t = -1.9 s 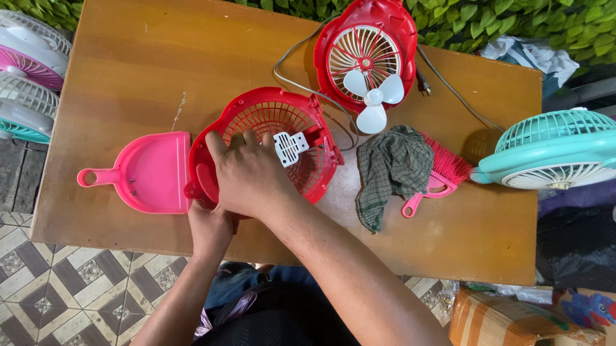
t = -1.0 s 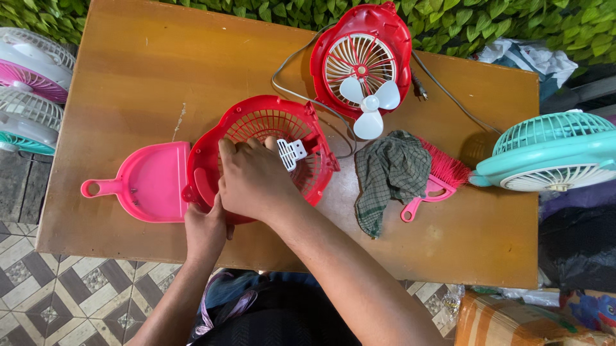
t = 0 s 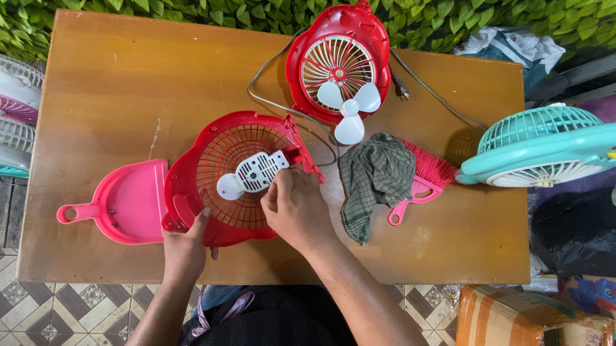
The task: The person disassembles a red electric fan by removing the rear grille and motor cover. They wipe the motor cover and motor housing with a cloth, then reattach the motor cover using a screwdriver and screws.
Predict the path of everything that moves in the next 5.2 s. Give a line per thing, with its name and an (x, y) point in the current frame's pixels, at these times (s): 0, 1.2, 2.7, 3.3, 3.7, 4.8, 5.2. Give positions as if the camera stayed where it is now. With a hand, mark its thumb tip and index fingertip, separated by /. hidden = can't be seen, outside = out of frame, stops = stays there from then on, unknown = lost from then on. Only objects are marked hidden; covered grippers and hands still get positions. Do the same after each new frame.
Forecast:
left hand: (207, 209)/(203, 194) (209, 208)/(205, 205) (213, 217)/(207, 211) (210, 209)/(205, 203) stops
right hand: (271, 189)/(280, 185) (269, 193)/(264, 185) (275, 208)/(284, 210) (267, 190)/(273, 182) (272, 182)/(267, 162) (271, 190)/(262, 166) (264, 173)/(268, 169)

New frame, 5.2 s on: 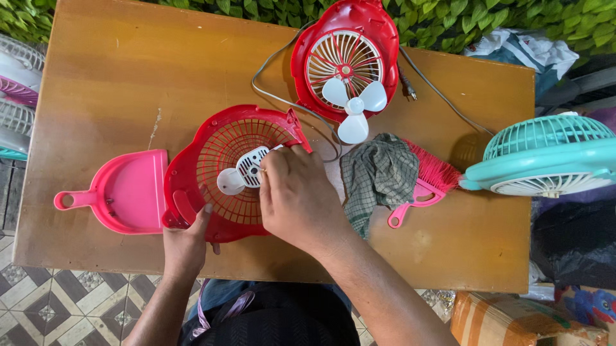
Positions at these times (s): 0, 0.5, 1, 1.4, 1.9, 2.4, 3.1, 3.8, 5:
right hand: (264, 177)/(269, 173) (262, 164)/(267, 159) (264, 162)/(267, 157) (263, 171)/(268, 165) (265, 172)/(261, 167) (257, 159)/(249, 147) (255, 162)/(247, 145) (240, 160)/(248, 147) (237, 145)/(250, 137)

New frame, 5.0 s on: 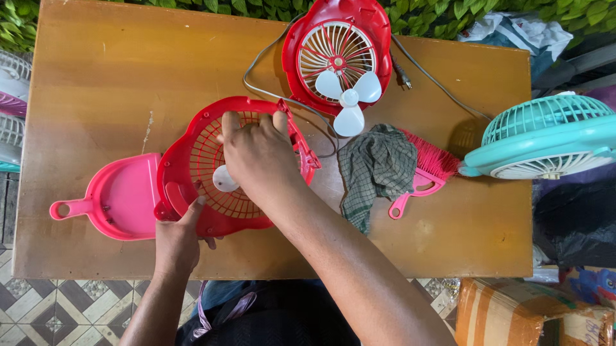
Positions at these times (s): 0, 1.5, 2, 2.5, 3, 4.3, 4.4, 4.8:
red rear fan grille housing with motor: (236, 168) (245, 152) (242, 157) (239, 157) (231, 143) (231, 113) stops
white slotted motor cover: (229, 176) (278, 147) (274, 146) (270, 141) (242, 162) (282, 200) (280, 202) (276, 200)
yellow-handled screwdriver: hidden (336, 173) (346, 182) stops
left hand: (202, 198)/(198, 192) (276, 174)/(249, 124) (271, 173)/(248, 133) (273, 168)/(244, 129) (252, 192)/(208, 144) (272, 234)/(247, 197) (269, 233)/(247, 199) (264, 227)/(251, 200)
right hand: (229, 141)/(242, 132) (330, 200)/(342, 183) (303, 175)/(302, 189) (303, 172)/(302, 187) (298, 147)/(296, 162) (333, 209)/(333, 189) (318, 206)/(316, 180) (297, 213)/(287, 174)

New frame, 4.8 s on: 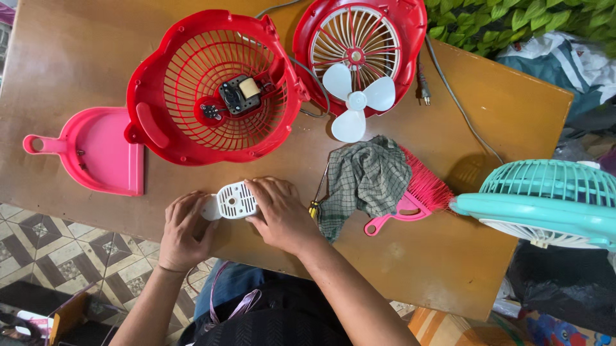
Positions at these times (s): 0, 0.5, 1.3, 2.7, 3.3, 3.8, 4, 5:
white slotted motor cover: (234, 201) (230, 198) (239, 195) (300, 160) (302, 176) stops
small silver screw: hidden hidden hidden (230, 185) (230, 185) (230, 185) (230, 185) (215, 187)
left hand: (217, 223)/(208, 195) (195, 220)/(199, 199) (202, 210)/(203, 199) (157, 205)/(167, 203) (191, 207)/(185, 207) (231, 221)/(236, 216) (219, 220)/(228, 218) (132, 214)/(148, 221)
right hand: (250, 220)/(248, 180) (235, 215)/(245, 178) (264, 187)/(263, 174) (313, 178)/(324, 169) (259, 179)/(263, 173) (227, 230)/(227, 224) (221, 235)/(221, 228) (226, 175)/(232, 168)

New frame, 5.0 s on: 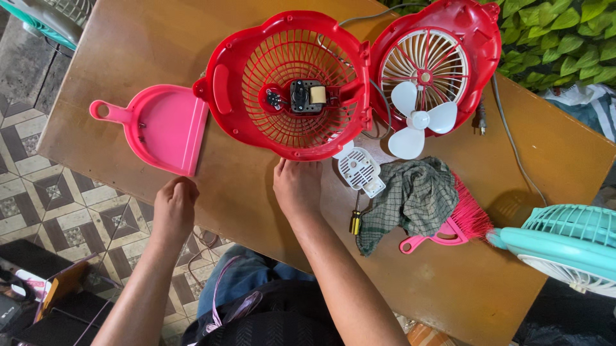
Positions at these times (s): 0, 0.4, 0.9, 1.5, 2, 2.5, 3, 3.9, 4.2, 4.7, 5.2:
white slotted motor cover: (358, 168) (358, 168) (358, 168) (358, 168) (358, 168) (358, 168) (358, 168) (358, 168) (358, 168) (342, 169) (279, 210)
pink dustpan: (166, 128) (166, 128) (166, 128) (166, 128) (162, 130) (162, 138) (163, 150) (154, 123) (143, 104) stops
small silver screw: (270, 168) (264, 167) (260, 165) (257, 163) (256, 161) (205, 150) (166, 123) (162, 81) stops
left hand: (183, 180)/(193, 190) (161, 173)/(157, 168) (165, 142)/(169, 133) (163, 135)/(172, 105) (127, 158)/(115, 147) (118, 158)/(110, 145) (115, 170)/(102, 155) (97, 131)/(94, 126) (92, 155)/(100, 159) (213, 194)/(217, 181) (256, 217)/(255, 189)
right hand: (281, 160)/(289, 154) (265, 176)/(272, 160) (257, 175)/(263, 172) (253, 172)/(259, 171) (250, 167)/(256, 171) (197, 161)/(206, 162) (149, 135)/(160, 135) (284, 225)/(298, 211) (322, 239)/(334, 232) (332, 193)/(347, 182) (292, 202)/(299, 190)

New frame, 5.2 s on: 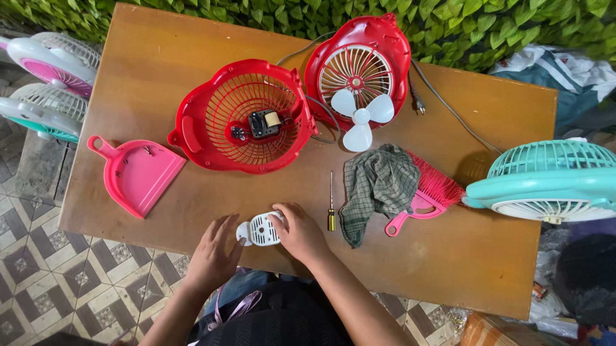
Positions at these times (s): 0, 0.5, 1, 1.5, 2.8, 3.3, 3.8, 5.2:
white slotted motor cover: (264, 230) (276, 210) (269, 214) (269, 213) (253, 229) (253, 228) (251, 229) (259, 220)
grey-green checked cloth: (379, 185) (379, 185) (375, 190) (366, 229) (272, 243) (269, 240) (264, 244) (243, 235)
left hand: (242, 240)/(235, 215) (264, 238)/(250, 208) (268, 239)/(250, 205) (262, 234)/(247, 208) (250, 249)/(240, 216) (252, 247)/(240, 214) (251, 249)/(241, 215) (234, 247)/(238, 219)
right hand: (269, 217)/(275, 205) (362, 238)/(370, 223) (376, 194)/(394, 177) (374, 236)/(400, 228) (272, 242)/(277, 216) (273, 243)/(276, 218) (269, 247)/(273, 222) (249, 246)/(246, 226)

